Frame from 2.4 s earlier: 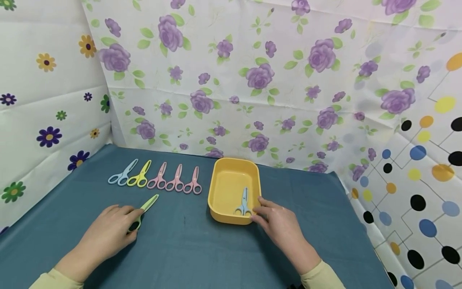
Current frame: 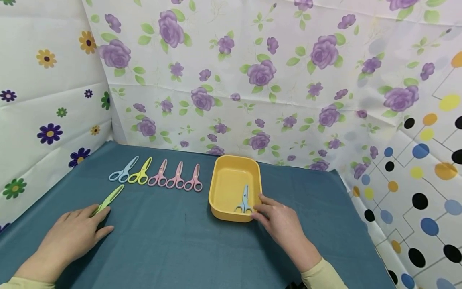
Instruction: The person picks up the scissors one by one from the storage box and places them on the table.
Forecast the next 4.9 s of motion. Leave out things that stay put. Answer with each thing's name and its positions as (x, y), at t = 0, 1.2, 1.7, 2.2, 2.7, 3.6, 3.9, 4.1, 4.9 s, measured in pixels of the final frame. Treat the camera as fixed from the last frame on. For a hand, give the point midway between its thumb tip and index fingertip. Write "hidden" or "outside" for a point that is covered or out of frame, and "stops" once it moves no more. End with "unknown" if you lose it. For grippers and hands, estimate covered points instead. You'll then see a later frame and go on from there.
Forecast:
left hand: (112, 217) (111, 214) (112, 213) (124, 202) (155, 193) (192, 190) (204, 190) (210, 189) (231, 188)

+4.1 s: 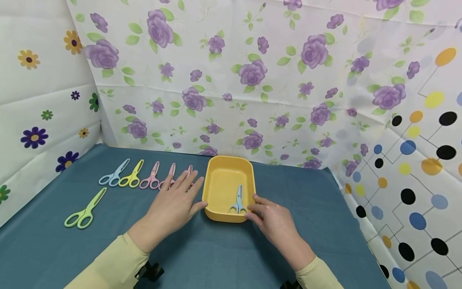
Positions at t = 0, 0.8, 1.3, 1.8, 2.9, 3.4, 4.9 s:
light blue scissors: (239, 201) (239, 201) (239, 201) (239, 201) (241, 194) (239, 192) (237, 193)
left hand: (203, 190) (224, 188) (233, 191) (240, 197) (239, 206) (234, 204) (228, 203)

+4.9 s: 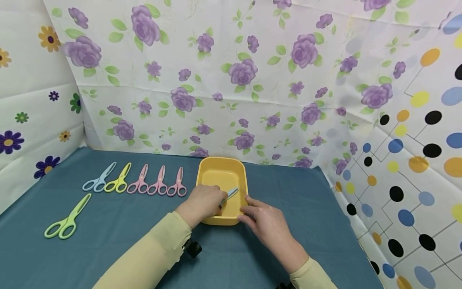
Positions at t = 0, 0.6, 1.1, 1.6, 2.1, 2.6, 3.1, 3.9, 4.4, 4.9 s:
light blue scissors: (229, 195) (229, 195) (230, 193) (230, 191) (230, 189) (228, 184) (225, 184) (211, 186) (200, 185) (190, 192)
left hand: (220, 205) (220, 203) (220, 202) (221, 201) (222, 199) (222, 195) (220, 195) (206, 198) (196, 199) (187, 205)

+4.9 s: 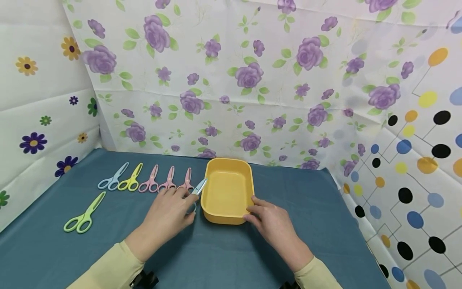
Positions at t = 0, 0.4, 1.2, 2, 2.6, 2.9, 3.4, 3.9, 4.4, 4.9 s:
light blue scissors: (197, 191) (187, 191) (168, 197) (148, 202) (143, 209) (142, 209) (140, 211) (139, 212) (132, 212) (126, 212)
left hand: (195, 203) (186, 205) (167, 211) (149, 216) (144, 222) (141, 224) (143, 229) (140, 231) (135, 230) (128, 229)

